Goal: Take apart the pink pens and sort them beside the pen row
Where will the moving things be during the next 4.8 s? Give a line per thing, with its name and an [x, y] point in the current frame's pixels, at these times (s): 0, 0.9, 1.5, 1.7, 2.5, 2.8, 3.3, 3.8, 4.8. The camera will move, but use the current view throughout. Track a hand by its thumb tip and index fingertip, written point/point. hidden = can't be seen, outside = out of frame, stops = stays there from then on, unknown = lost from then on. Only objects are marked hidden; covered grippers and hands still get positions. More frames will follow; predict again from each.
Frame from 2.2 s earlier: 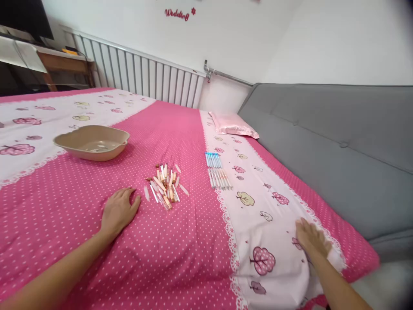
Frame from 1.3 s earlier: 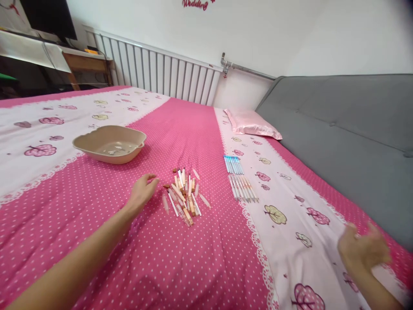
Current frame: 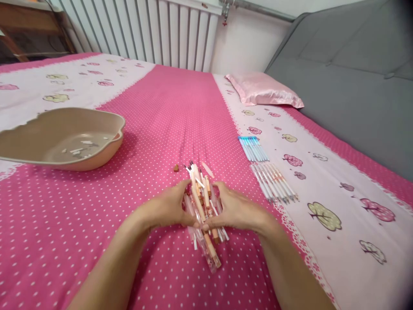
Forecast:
pile of pink pen parts: [203, 209] [199, 190] [198, 194] stops
left hand: [198, 225]/[199, 188] [188, 179]/[180, 164] [192, 262]/[197, 255] [201, 265]/[204, 259] [190, 179]/[187, 177] [180, 178]/[178, 177] [181, 180]/[180, 180] [185, 178]/[184, 170] [169, 154]/[166, 157]
right hand: [203, 232]/[205, 189] [213, 186]/[216, 164] [208, 272]/[206, 248] [209, 265]/[203, 244] [217, 184]/[210, 166] [217, 185]/[211, 175] [210, 193]/[207, 191] [213, 185]/[209, 180] [211, 175]/[207, 166]

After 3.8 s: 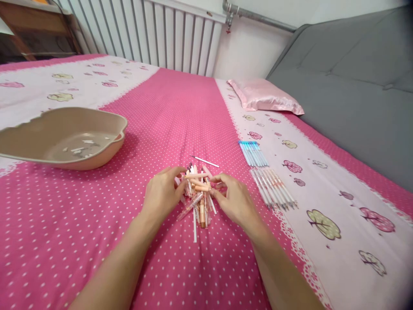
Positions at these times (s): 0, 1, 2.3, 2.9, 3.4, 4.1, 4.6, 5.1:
pink pen grip section: hidden [170, 166] [196, 172] [198, 173] [198, 175] [200, 178] [202, 177] [184, 159]
white ink refill: [206, 161] [206, 161] [228, 153] [234, 164] [231, 165] [220, 171] [211, 173] [188, 149]
left hand: [185, 181]/[185, 173] [170, 157]/[167, 159] [195, 178]/[196, 174] [195, 177]/[196, 173] [198, 179]/[200, 175] [200, 182]/[204, 178] [201, 181]/[205, 176] [186, 168]/[185, 163]
right hand: [213, 189]/[210, 183] [212, 179]/[208, 169] [249, 157]/[247, 153] [265, 154]/[259, 153] [258, 156]/[253, 154] [244, 161]/[241, 153] [220, 174]/[214, 160] [223, 172]/[221, 158]

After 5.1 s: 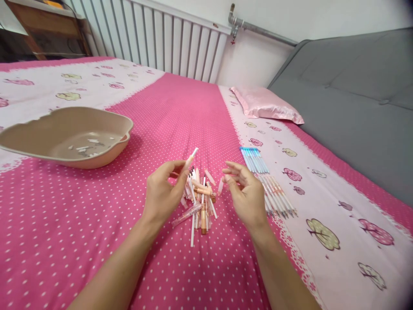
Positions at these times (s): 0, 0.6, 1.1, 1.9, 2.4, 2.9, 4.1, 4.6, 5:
pink pen grip section: [188, 162] [182, 165] [196, 173] [207, 191] stops
white ink refill: [194, 152] [184, 151] [200, 160] [216, 181] [216, 180] [215, 181] hidden hidden hidden
peach pen barrel with brown end: [204, 191] [204, 191] [223, 169] [230, 167] [228, 168] [225, 168] [222, 171] stops
left hand: [190, 171]/[189, 166] [188, 171]/[185, 168] [201, 181]/[199, 178] [214, 197]/[212, 199] [215, 199]/[213, 198] [214, 198]/[213, 197] [215, 199]/[215, 199] stops
right hand: [226, 176]/[225, 163] [213, 195]/[207, 192] [220, 178]/[217, 173] [226, 172]/[225, 168] [222, 174]/[220, 168] [220, 176]/[217, 170] [217, 178]/[213, 172] [217, 178]/[213, 172] [214, 179]/[215, 177]

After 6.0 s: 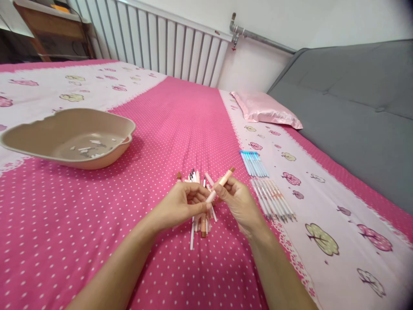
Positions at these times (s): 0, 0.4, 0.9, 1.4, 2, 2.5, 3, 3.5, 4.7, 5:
pink pen grip section: [211, 196] [211, 194] [211, 195] [212, 197] [211, 194] [212, 197] [210, 199] [211, 200] [210, 199] [205, 186]
peach pen barrel with brown end: [226, 177] [223, 174] [223, 174] [225, 177] [222, 174] [224, 176] [221, 173] [221, 175] [218, 179] [209, 166]
left hand: [218, 207]/[216, 205] [217, 204]/[218, 203] [217, 204]/[216, 204] [219, 206]/[218, 206] [218, 204]/[217, 204] [218, 207]/[218, 207] [217, 201]/[219, 206] [217, 206]/[218, 208] [216, 209]/[209, 203] [211, 194]/[205, 191]
right hand: [213, 186]/[216, 186] [221, 181]/[219, 167] [217, 183]/[218, 171] [216, 186]/[217, 175] [218, 183]/[217, 169] [215, 187]/[218, 175] [219, 183]/[214, 168] [216, 186]/[215, 172] [210, 191]/[213, 177] [219, 181]/[220, 170]

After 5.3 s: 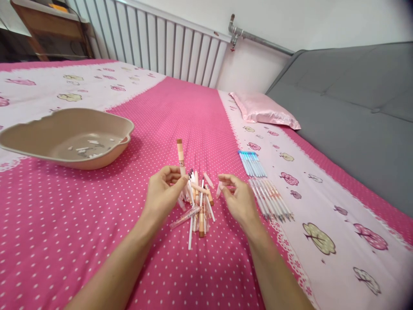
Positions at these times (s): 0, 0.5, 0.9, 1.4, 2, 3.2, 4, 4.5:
pink pen grip section: [183, 174] [174, 171] [172, 169] [173, 170] [173, 170] [202, 186] stops
peach pen barrel with brown end: [181, 152] [166, 147] [165, 146] [166, 147] [166, 147] [219, 174] [221, 180] [220, 176]
small brown pen topper: hidden [173, 201] hidden hidden hidden [248, 171] [238, 175] [231, 169]
left hand: [190, 177]/[186, 175] [181, 170]/[177, 168] [179, 169]/[175, 167] [180, 170]/[176, 168] [180, 170]/[176, 168] [203, 188]/[204, 187] stops
right hand: [220, 185]/[217, 176] [188, 212]/[182, 202] [169, 229]/[166, 207] [170, 228]/[167, 207] [177, 211]/[176, 202] [255, 174]/[249, 167] [244, 176]/[239, 169] [235, 177]/[233, 165]

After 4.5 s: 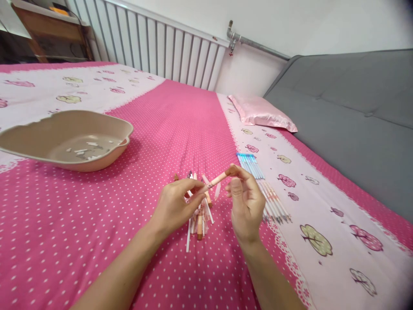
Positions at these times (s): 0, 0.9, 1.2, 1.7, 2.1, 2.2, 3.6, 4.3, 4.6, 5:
pink pen grip section: [201, 191] [194, 182] [193, 180] [195, 176] [215, 171] [222, 169] [236, 169] stops
peach pen barrel with brown end: [219, 178] [193, 155] [189, 154] [185, 151] [206, 148] [216, 146] [235, 158] stops
small brown pen topper: [230, 171] [192, 139] [186, 138] [179, 136] [202, 135] [213, 135] [234, 150] stops
left hand: [204, 192]/[205, 191] [200, 185]/[197, 178] [199, 183]/[194, 176] [199, 183]/[195, 175] [198, 182]/[194, 177] [198, 183]/[194, 178] [190, 179]/[188, 176] stops
right hand: [233, 179]/[231, 168] [193, 201]/[193, 198] [194, 197]/[195, 196] [200, 191]/[200, 191] [218, 180]/[218, 180] [224, 177]/[224, 177] [239, 175]/[237, 177] [241, 174]/[240, 176] stops

